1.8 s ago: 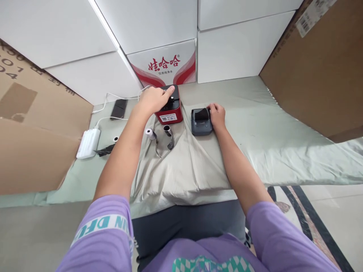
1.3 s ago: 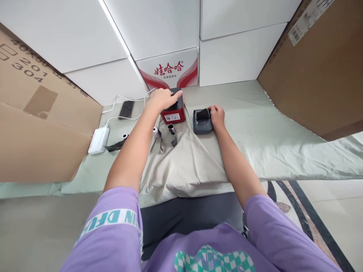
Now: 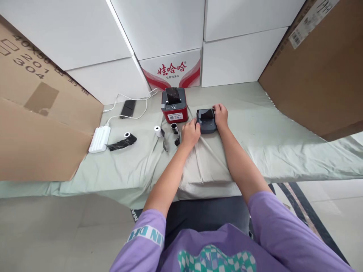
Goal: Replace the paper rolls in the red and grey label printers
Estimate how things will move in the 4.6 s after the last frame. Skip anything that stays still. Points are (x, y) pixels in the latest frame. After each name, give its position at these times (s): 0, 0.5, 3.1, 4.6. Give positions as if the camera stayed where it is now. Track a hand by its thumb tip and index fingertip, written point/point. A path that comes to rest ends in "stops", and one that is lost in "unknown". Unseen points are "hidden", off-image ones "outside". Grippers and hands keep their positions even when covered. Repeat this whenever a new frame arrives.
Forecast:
white paper roll with dark tail: (158, 131) (158, 131) (198, 93) (205, 111)
right hand: (216, 103)/(213, 109) (222, 101)/(215, 107) (197, 99)/(202, 91) (206, 114)/(205, 108)

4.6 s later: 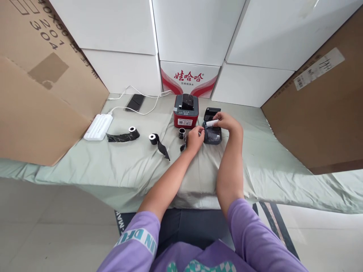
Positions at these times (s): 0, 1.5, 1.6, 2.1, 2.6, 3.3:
left hand: (203, 131)/(205, 130) (206, 132)/(207, 123) (207, 132)/(209, 123) stops

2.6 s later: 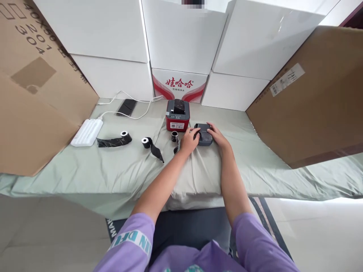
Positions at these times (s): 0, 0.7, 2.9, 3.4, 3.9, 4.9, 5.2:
thin black paper roll: (175, 137) (175, 137) (175, 137) (175, 137) (175, 137) (176, 110) (177, 111)
black paper roll with bluish tail: hidden hidden (176, 100) (130, 129) hidden hidden hidden
left hand: (197, 134)/(199, 128) (194, 134)/(201, 127) (172, 105)/(173, 100) (134, 131)/(133, 124) (155, 132)/(153, 127) (176, 114)/(178, 111) (187, 90)/(181, 95)

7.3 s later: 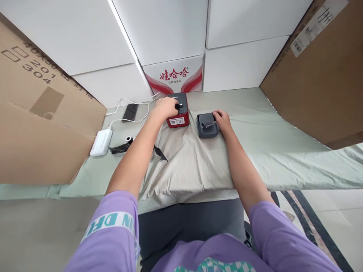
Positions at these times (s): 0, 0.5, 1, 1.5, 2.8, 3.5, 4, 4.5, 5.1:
white paper roll with dark tail: hidden hidden hidden hidden (205, 121) (207, 115) (192, 112) (182, 120) (179, 123)
left hand: (175, 114)/(179, 106) (195, 137)/(197, 121) (194, 138)/(198, 123) (193, 136)/(199, 123) (194, 135)/(198, 124) (195, 136)/(198, 124) (195, 137)/(199, 135) unknown
right hand: (213, 113)/(212, 116) (213, 113)/(211, 116) (214, 110)/(210, 115) (216, 115)/(215, 112) (209, 118)/(207, 118) (210, 117)/(209, 114) (196, 114)/(194, 111) (187, 121)/(184, 119) (185, 125)/(181, 123)

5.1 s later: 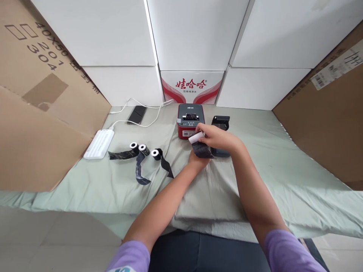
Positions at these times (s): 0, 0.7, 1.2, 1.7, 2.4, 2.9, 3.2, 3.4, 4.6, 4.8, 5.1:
white paper roll with dark tail: (196, 138) (189, 138) (187, 144) stops
black paper roll with white ends: (157, 154) (157, 154) (157, 154) (157, 154) (161, 156) (223, 127) (221, 135) (219, 134) (220, 136) (220, 136) hidden
left hand: (209, 150)/(211, 139) (213, 156)/(213, 150) (226, 161)/(227, 145) (224, 160)/(223, 145) (220, 162)/(225, 146) (221, 163)/(223, 153) (220, 162)/(224, 150) (220, 162)/(223, 152) (221, 163)/(225, 152) (222, 163)/(227, 154) (217, 162)/(222, 157)
right hand: (201, 140)/(197, 137) (193, 139)/(187, 136) (192, 144)/(187, 143) (190, 146)/(185, 145) (165, 156)/(156, 153) (225, 129)/(227, 122) (224, 136)/(223, 131) (222, 138)/(220, 134) (220, 127)/(222, 117) (221, 128)/(222, 125) (221, 134)/(223, 126)

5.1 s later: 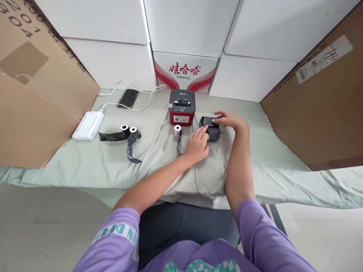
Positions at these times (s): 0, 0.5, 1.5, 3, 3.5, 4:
left hand: (204, 146)/(209, 142) (203, 143)/(210, 134) (172, 104)/(171, 96) (178, 103)/(178, 101) (180, 96)/(186, 96) (180, 105)/(187, 103)
right hand: (211, 121)/(213, 114) (206, 126)/(206, 119) unknown

